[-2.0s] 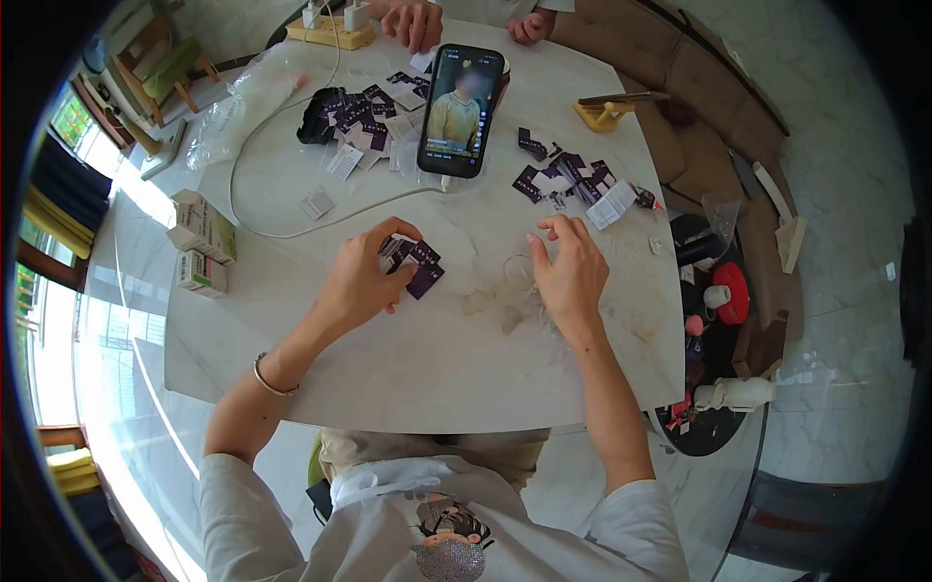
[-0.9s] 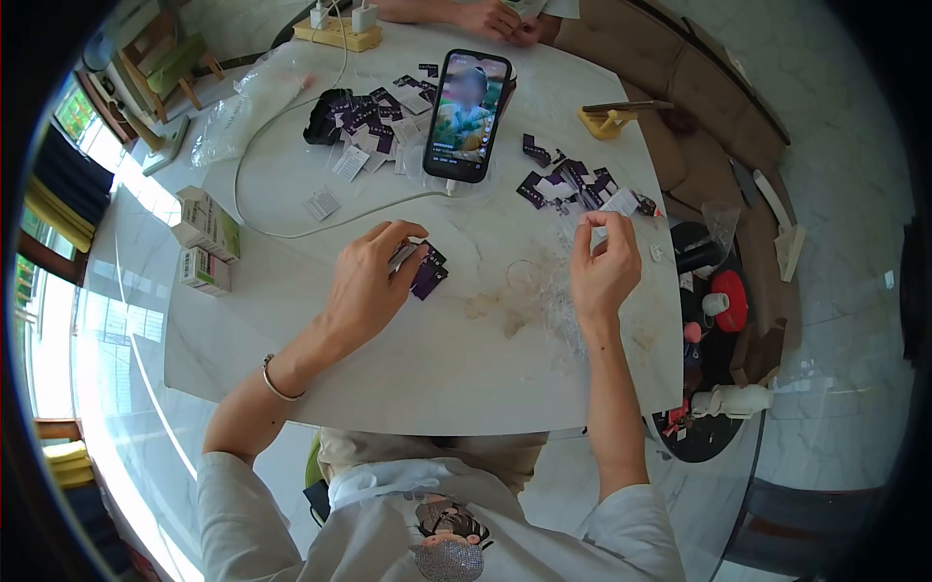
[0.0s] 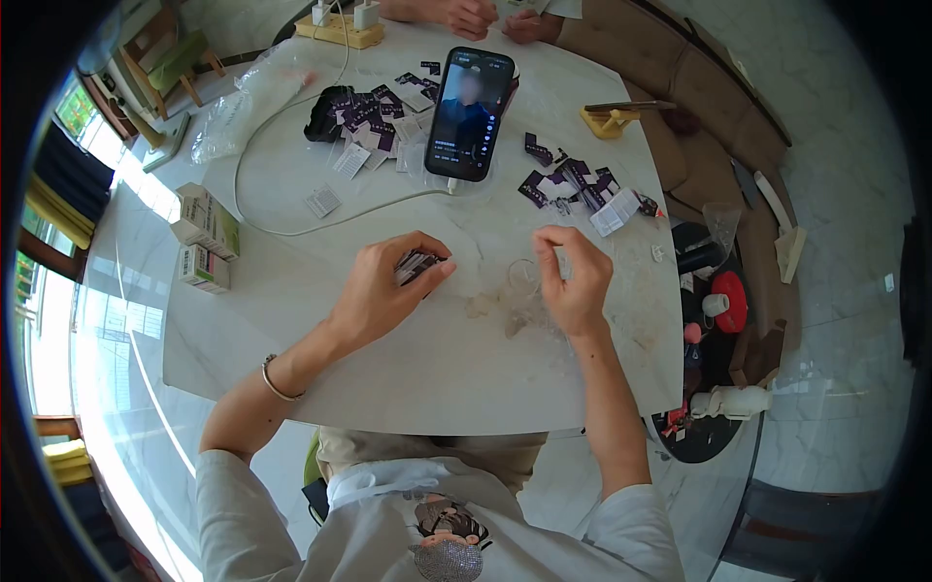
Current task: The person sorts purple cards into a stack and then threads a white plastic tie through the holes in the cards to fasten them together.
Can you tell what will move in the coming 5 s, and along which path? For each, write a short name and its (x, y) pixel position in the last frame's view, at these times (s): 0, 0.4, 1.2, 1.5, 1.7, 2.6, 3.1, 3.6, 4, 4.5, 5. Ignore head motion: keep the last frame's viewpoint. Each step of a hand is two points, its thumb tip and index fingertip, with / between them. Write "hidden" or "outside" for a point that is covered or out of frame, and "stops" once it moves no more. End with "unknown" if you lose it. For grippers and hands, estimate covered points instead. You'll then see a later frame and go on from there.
stack of purple cards: (415, 265) (422, 279) (408, 254) (421, 254) (428, 261) (429, 277) (430, 285) (431, 294) (423, 282) (389, 247) (384, 240)
purple card: hidden hidden hidden hidden hidden (463, 274) (466, 276) (463, 287) (461, 279) (422, 247) (422, 247)
thin white plastic tie: (536, 237) (468, 281) (539, 255) (519, 260) (490, 272) (474, 282) (471, 278) (468, 285) hidden hidden hidden
left hand: (444, 266)/(440, 260) (454, 277)/(453, 284) (431, 244)/(441, 243) (434, 255)/(451, 238) (440, 264)/(457, 250) (449, 287)/(449, 274) (452, 291)/(451, 282) (453, 298)/(455, 285) (447, 289)/(442, 277) (412, 249)/(401, 246) (413, 233)/(398, 236)
right hand: (539, 238)/(543, 236) (482, 281)/(486, 279) (561, 231)/(566, 243) (521, 249)/(525, 255) (491, 268)/(493, 271) (476, 284)/(480, 289) (476, 278)/(483, 283) (474, 279)/(469, 283) (536, 229)/(526, 240) (542, 232)/(546, 237) (525, 276)/(536, 278)

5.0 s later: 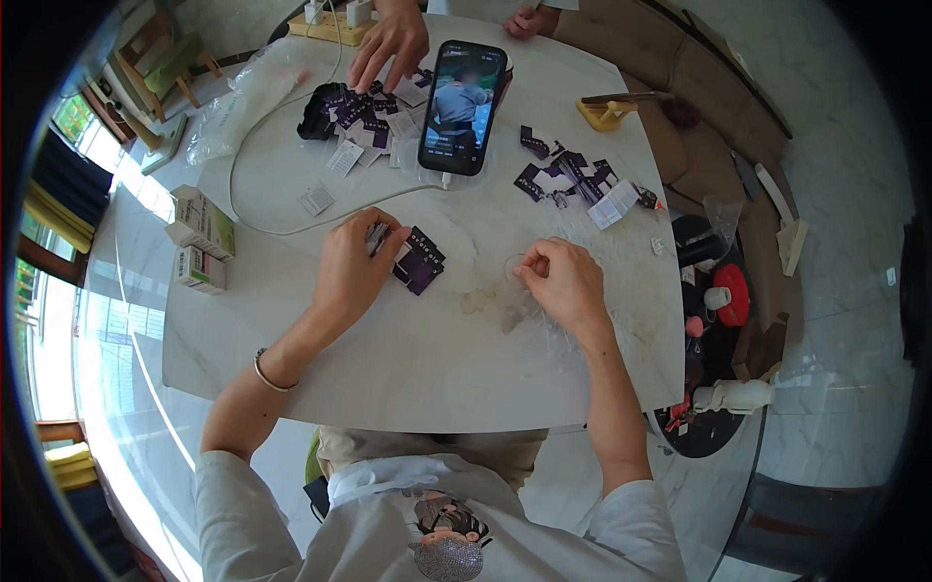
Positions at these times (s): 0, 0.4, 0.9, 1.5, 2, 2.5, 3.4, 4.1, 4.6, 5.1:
stack of purple cards: (377, 237) (373, 227) (373, 232) (376, 234) (374, 229) (367, 222) (375, 236) (426, 283) (419, 276) (426, 282)
thin white plastic tie: hidden hidden hidden hidden hidden hidden (565, 215) (464, 275) (523, 236) (525, 240)
left hand: (406, 229)/(392, 232) (402, 214)/(399, 229) (397, 219)/(400, 222) (393, 220)/(404, 218) (381, 216)/(394, 205) (378, 213)/(387, 194) (397, 219)/(413, 221) (463, 285)/(462, 297) (452, 278)/(452, 292) (463, 285)/(457, 300)
right hand: (521, 270)/(532, 273) (545, 235)/(548, 238) (534, 241)/(535, 228) (504, 264)/(514, 261) (510, 258)/(521, 257) (528, 245)/(536, 241) (564, 225)/(573, 225) (474, 286)/(470, 279) (529, 233)/(529, 234) (528, 235)/(535, 247)

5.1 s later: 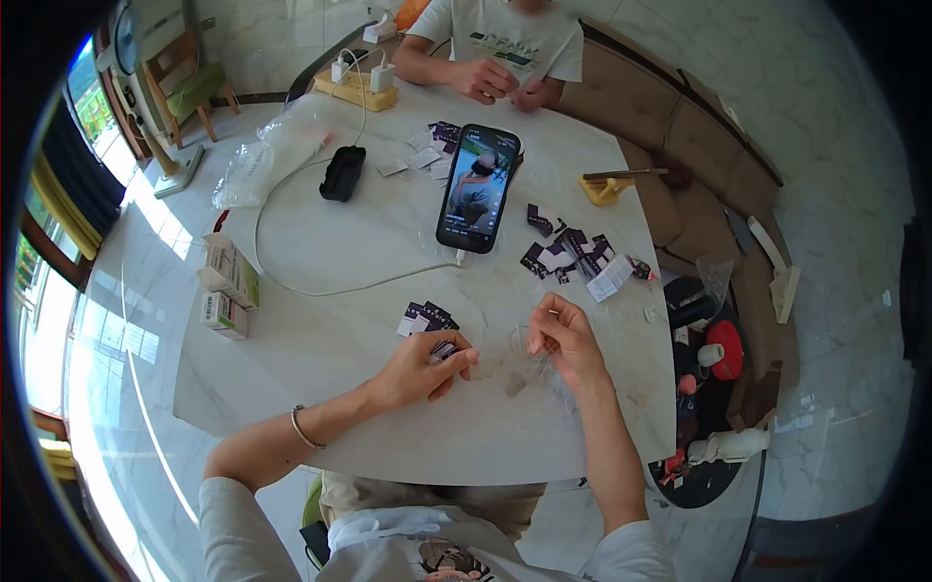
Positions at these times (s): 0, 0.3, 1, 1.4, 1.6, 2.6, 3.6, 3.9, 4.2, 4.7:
purple card: hidden hidden (468, 346) (469, 346) (470, 346) (470, 360) (417, 298) stops
thin white plastic tie: (532, 316) (533, 311) (483, 348) (478, 349) (479, 348) (476, 358) hidden hidden hidden hidden
thin white plastic tie: hidden hidden hidden hidden hidden hidden (524, 322) (519, 331) (541, 304) (486, 343)
left hand: (476, 355)/(469, 367) (467, 349)/(475, 348) (463, 352)/(474, 341) (464, 353)/(469, 343) (463, 353)/(466, 347) (467, 367)/(465, 359) (434, 303)/(447, 334) (453, 341)/(469, 346) (464, 351)/(474, 344) (463, 345)/(462, 342)
right hand: (534, 312)/(540, 322) (532, 309)/(542, 319) (483, 349)/(483, 351) (478, 352)/(486, 355) (479, 350)/(487, 355) (478, 353)/(475, 351) (529, 320)/(539, 320) (521, 330)/(530, 330) (542, 303)/(548, 304) (492, 343)/(496, 344)

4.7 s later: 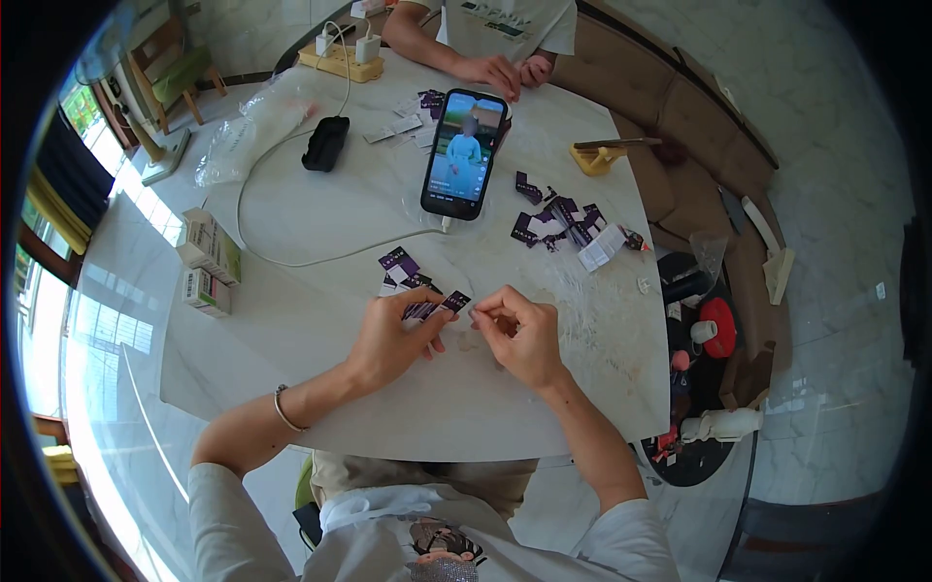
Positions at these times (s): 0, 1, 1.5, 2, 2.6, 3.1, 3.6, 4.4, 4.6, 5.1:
stack of purple cards: (422, 310) (423, 322) (385, 279) (379, 275) (423, 318) (427, 331) (419, 316) (425, 306) (424, 310) (428, 327)
purple card: (453, 304) (461, 319) (420, 269) (400, 265) stops
purple card: hidden hidden hidden hidden hidden hidden hidden (452, 302) (456, 308) (461, 318)
thin white plastic tie: hidden hidden hidden (561, 271) (472, 297) (460, 320) (533, 272) (470, 313) stops
left hand: (447, 314)/(447, 311) (451, 326)/(445, 322) (418, 278)/(409, 278) (407, 271)/(401, 263) (456, 322)/(446, 316) (455, 329)/(447, 334) (452, 311)/(443, 328) (443, 307)/(449, 301) (447, 313)/(449, 308) (445, 330)/(449, 319)
right hand: (478, 312)/(483, 313) (519, 274)/(517, 279) (559, 267)/(568, 265) (562, 271)/(569, 272) (492, 310)/(483, 293) (471, 329)/(469, 310) (544, 271)/(551, 277) (471, 312)/(475, 316) (467, 314)/(474, 320) (465, 319)/(465, 309)

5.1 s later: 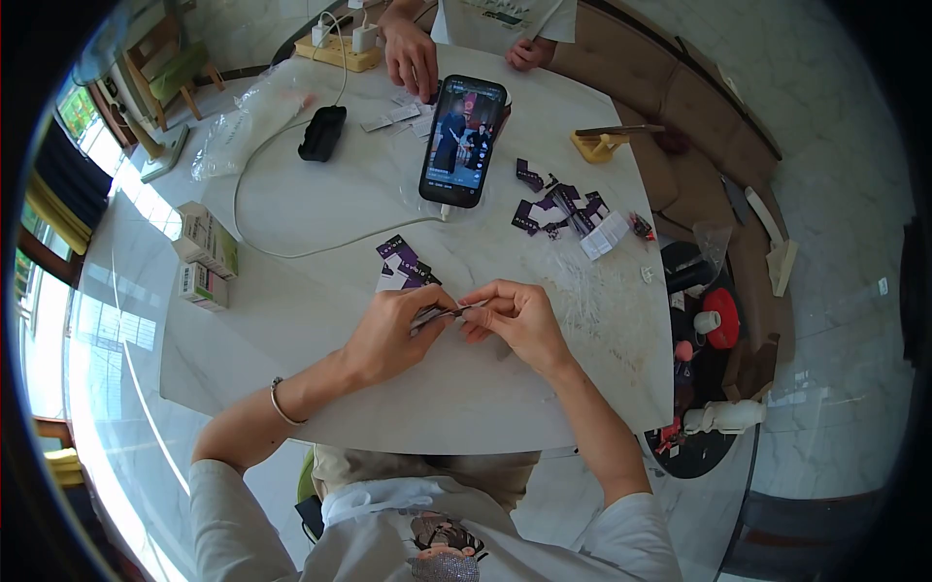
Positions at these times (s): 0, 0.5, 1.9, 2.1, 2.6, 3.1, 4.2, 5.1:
stack of purple cards: (427, 317) (418, 304) (401, 287) (414, 308) (428, 324) hidden (424, 320) (424, 293)
purple card: (460, 308) (452, 306) (395, 253) stops
thin white plastic tie: hidden hidden (556, 250) (507, 274) (459, 313) hidden (453, 314) (473, 296)
left hand: (444, 320)/(448, 309) (434, 308)/(434, 298) (422, 282)/(422, 274) (446, 310)/(439, 304) (457, 327)/(449, 322) (439, 307)/(437, 316) (451, 325)/(452, 325) (434, 296)/(453, 277)
right hand: (464, 309)/(465, 299) (514, 266)/(511, 272) (556, 256)/(559, 252) (512, 278)/(513, 275) (469, 315)/(465, 311) (523, 278)/(519, 268) (461, 326)/(451, 306) (478, 299)/(484, 300)

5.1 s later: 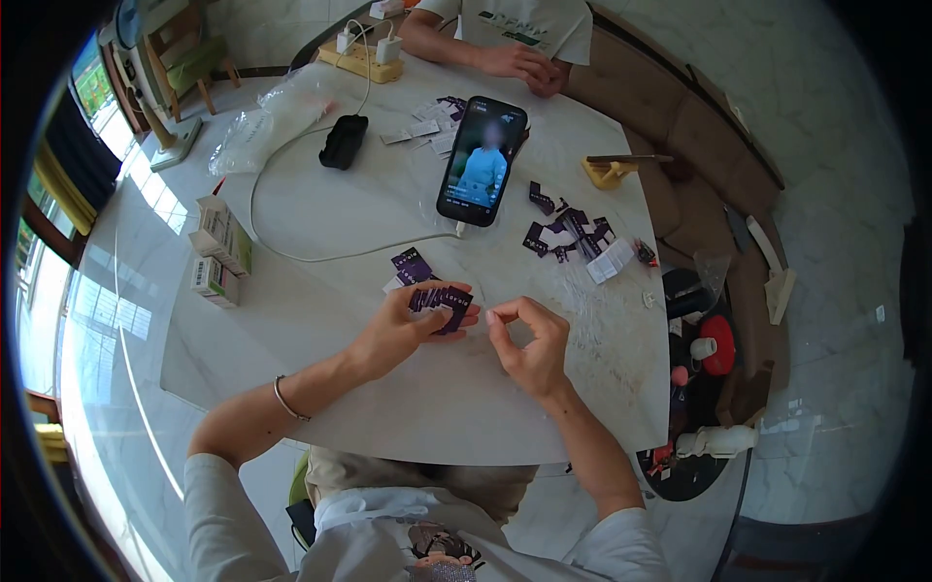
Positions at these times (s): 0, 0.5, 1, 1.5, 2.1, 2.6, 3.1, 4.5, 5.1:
stack of purple cards: (440, 306) (434, 311) (439, 328) (420, 292) (409, 295) (409, 291) (436, 325) (439, 332) (436, 324)
purple card: hidden (464, 309) (473, 321) (450, 291) (416, 264) stops
left hand: (450, 309)/(468, 293) (457, 315)/(458, 307) (459, 331)/(460, 322) (442, 297)/(449, 270) (419, 289)/(430, 262) (415, 285)/(420, 268) (450, 321)/(454, 312) (454, 331)/(460, 324) (465, 330)/(463, 321)
right hand: (492, 315)/(497, 316) (487, 320)/(493, 323) (477, 323)/(477, 316) (545, 275)/(534, 281) (487, 294)/(493, 286) (549, 279)/(555, 276) (534, 289)/(540, 280) (560, 267)/(558, 266) (508, 304)/(506, 274)

